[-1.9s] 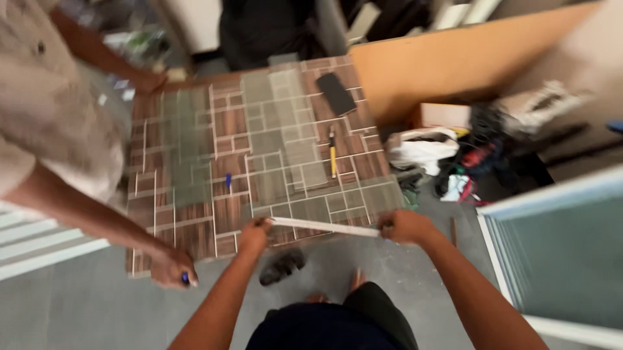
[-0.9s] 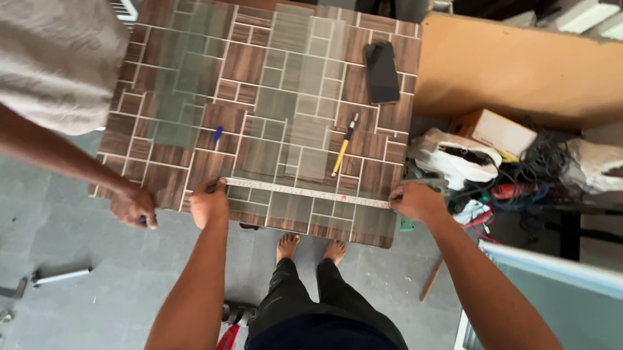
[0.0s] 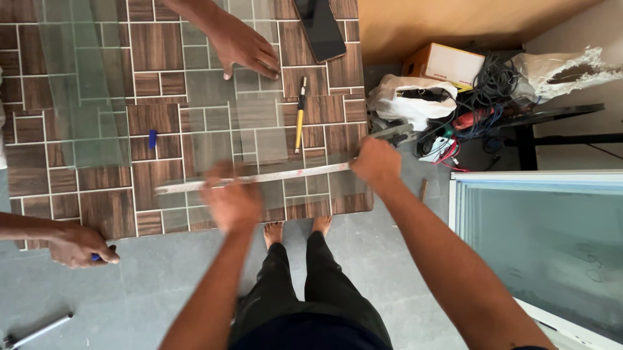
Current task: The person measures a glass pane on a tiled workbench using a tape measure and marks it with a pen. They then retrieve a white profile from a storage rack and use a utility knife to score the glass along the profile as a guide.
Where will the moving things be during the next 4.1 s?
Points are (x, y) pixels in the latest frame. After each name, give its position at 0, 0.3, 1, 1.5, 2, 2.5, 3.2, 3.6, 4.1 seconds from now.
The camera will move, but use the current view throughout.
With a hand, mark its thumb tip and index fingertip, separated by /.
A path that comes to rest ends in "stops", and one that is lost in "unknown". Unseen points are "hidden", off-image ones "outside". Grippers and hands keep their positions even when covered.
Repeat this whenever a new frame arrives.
blue and white tape measure: (287, 174) (242, 181) (245, 179) (319, 160) (250, 170) (253, 172) (247, 176) stops
blue marker pen: (96, 258) (96, 258) (96, 258) (96, 258) (96, 258) (157, 203) (345, 147) (349, 161) (348, 164)
clear glass pane: (261, 192) (223, 198) (225, 196) (230, 195) stops
left hand: (252, 181)/(232, 166) (306, 176)/(305, 161) (303, 174)/(302, 164) (306, 170)/(303, 154) stops
right hand: (355, 163)/(361, 153) (323, 164)/(332, 154) (320, 153)/(339, 147) (200, 183)/(199, 179) (144, 228)/(143, 215) (133, 188)/(154, 203) (323, 150)/(320, 144) (336, 161)/(332, 152) (341, 163)/(332, 153)

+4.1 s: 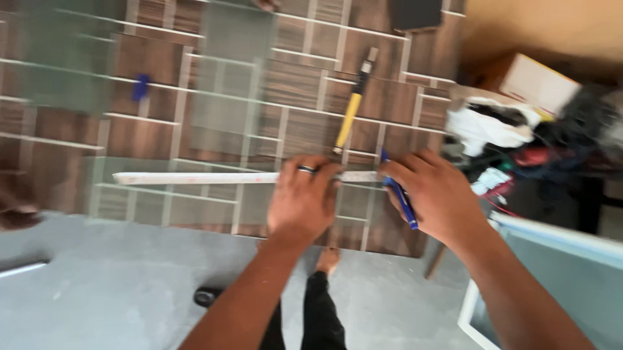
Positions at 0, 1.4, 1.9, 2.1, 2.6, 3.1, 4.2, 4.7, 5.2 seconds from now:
blue and white tape measure: (258, 178) (235, 174) (236, 177) (234, 176) (233, 177) (233, 179) (235, 179) (256, 180) (255, 179)
blue marker pen: (400, 192) (438, 198) (424, 195) (405, 196) (432, 194) (392, 222) (406, 192) (403, 190) (398, 190)
left hand: (335, 185)/(339, 169) (306, 186)/(308, 167) (306, 186)/(308, 169) (306, 186)/(308, 168) (306, 189)/(310, 174) (304, 193)/(312, 176) (300, 199)/(316, 174) (311, 208)/(343, 178) (311, 208)/(344, 178)
right hand: (394, 190)/(386, 173) (444, 201)/(425, 181) (433, 203)/(411, 178) (414, 201)/(393, 178) (404, 179)/(396, 161) (374, 195)/(371, 186) (365, 178)/(376, 171) (363, 180)/(373, 173) (359, 178)/(369, 172)

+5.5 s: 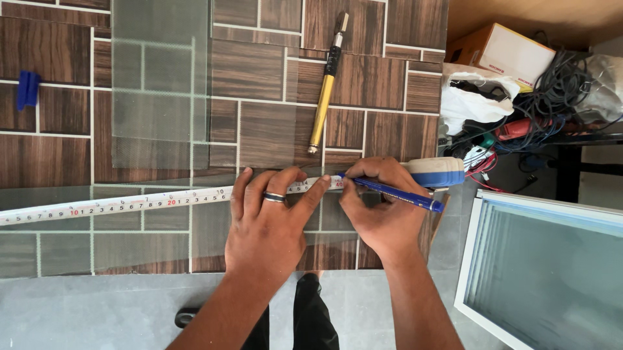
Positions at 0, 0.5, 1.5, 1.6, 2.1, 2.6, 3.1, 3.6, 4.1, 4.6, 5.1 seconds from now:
blue and white tape measure: (216, 194) (216, 193) (205, 192) (206, 191) (201, 195) (208, 234) (208, 241) (204, 244) (208, 244) (211, 241) (213, 241)
blue marker pen: (392, 192) (392, 192) (386, 211) (392, 212) (400, 224) (401, 251) (408, 248) (388, 248) (421, 308) (421, 240) (400, 227)
left hand: (291, 219)/(326, 182) (292, 219)/(326, 179) (292, 213)/(325, 178) (291, 212)/(326, 178) (286, 224)/(317, 189) (287, 253)/(320, 221) (280, 255)/(324, 226) (300, 259)/(322, 230) stops
right hand: (343, 181)/(355, 173) (345, 180)/(354, 174) (390, 184)/(379, 169) (384, 184)/(383, 170) (385, 208)/(386, 181) (387, 237)/(384, 209) (423, 240)/(408, 208) (402, 237)/(383, 209) (373, 266)/(374, 235) (365, 225)/(378, 221) (352, 224)/(361, 215)

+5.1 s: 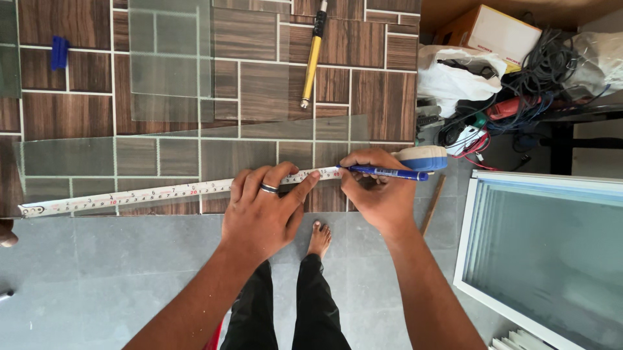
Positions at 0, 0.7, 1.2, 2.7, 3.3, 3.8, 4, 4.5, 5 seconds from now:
blue and white tape measure: (220, 186) (220, 186) (220, 186) (163, 130) outside outside stops
blue marker pen: (384, 172) (381, 168) (386, 181) hidden hidden outside (60, 72) (2, 42) (2, 42)
yellow glass cutter: (314, 53) (314, 53) (314, 53) (314, 53) (314, 53) (314, 53) (314, 53) (314, 53) (355, 84)
left hand: (300, 206)/(316, 178) (301, 207)/(316, 179) (300, 205)/(314, 177) (136, 117)/(136, 111) (19, 43)/outside (46, 45)/(32, 28) (62, 56)/(46, 32) (135, 142)/(87, 100) (215, 188)/(205, 142)
right hand: (342, 173)/(349, 163) (339, 171)/(346, 163) (346, 166)/(353, 147) (152, 154)/(164, 122) outside outside (116, 72)/(114, 34) (290, 32)/(293, 4) (353, 74)/(374, 62)

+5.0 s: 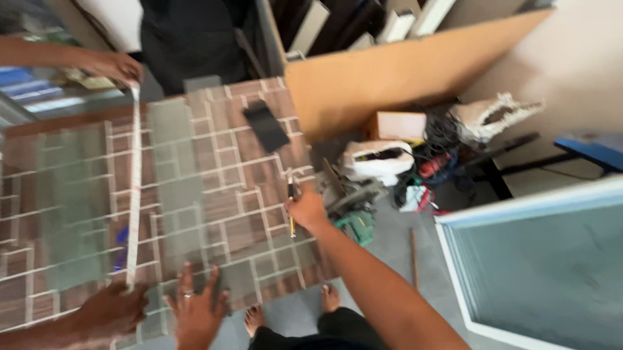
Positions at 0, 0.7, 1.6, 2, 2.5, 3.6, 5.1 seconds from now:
yellow glass cutter: (291, 207) (438, 264) (411, 177) (404, 66) (366, 44) (360, 54) (362, 53)
left hand: (225, 292)/(215, 267) (286, 263)/(276, 240) (315, 179)/(318, 151) (334, 91)/(321, 75) (287, 49)/(268, 42) (284, 55)/(267, 47) (284, 54)/(269, 48)
right hand: (288, 203)/(299, 191) (421, 249)/(413, 262) (399, 171)/(397, 187) (389, 61)/(385, 66) (359, 37)/(360, 35) (357, 49)/(358, 50) (358, 49)/(357, 48)

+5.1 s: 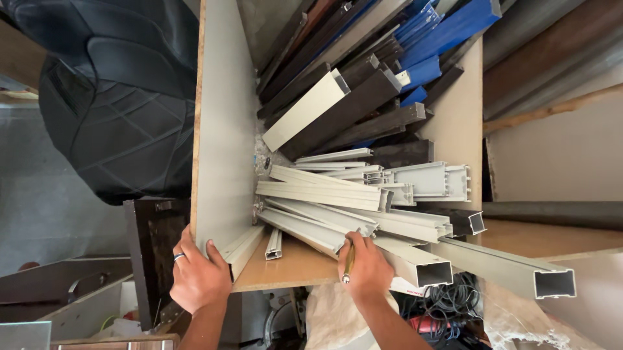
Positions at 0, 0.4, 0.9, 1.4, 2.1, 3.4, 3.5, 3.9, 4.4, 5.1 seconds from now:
yellow glass cutter: (349, 261) (349, 257) (348, 250) (284, 161) hidden (413, 164) (374, 271) outside outside outside
flat white profile: (334, 156) (334, 156) (334, 156) (334, 156) (336, 158) (348, 162) (298, 243) outside outside outside
left hand: (212, 243)/(186, 228) (211, 244)/(186, 229) (213, 241)/(185, 225) (210, 243)/(181, 226) (198, 277)/(173, 257) outside outside outside outside outside
right hand: (347, 246)/(348, 237) (347, 242)/(349, 233) (345, 237)/(350, 230) (291, 161)/(291, 159) (334, 163)/(336, 163) (419, 229)/(419, 217) (391, 321)/(390, 309) outside outside outside

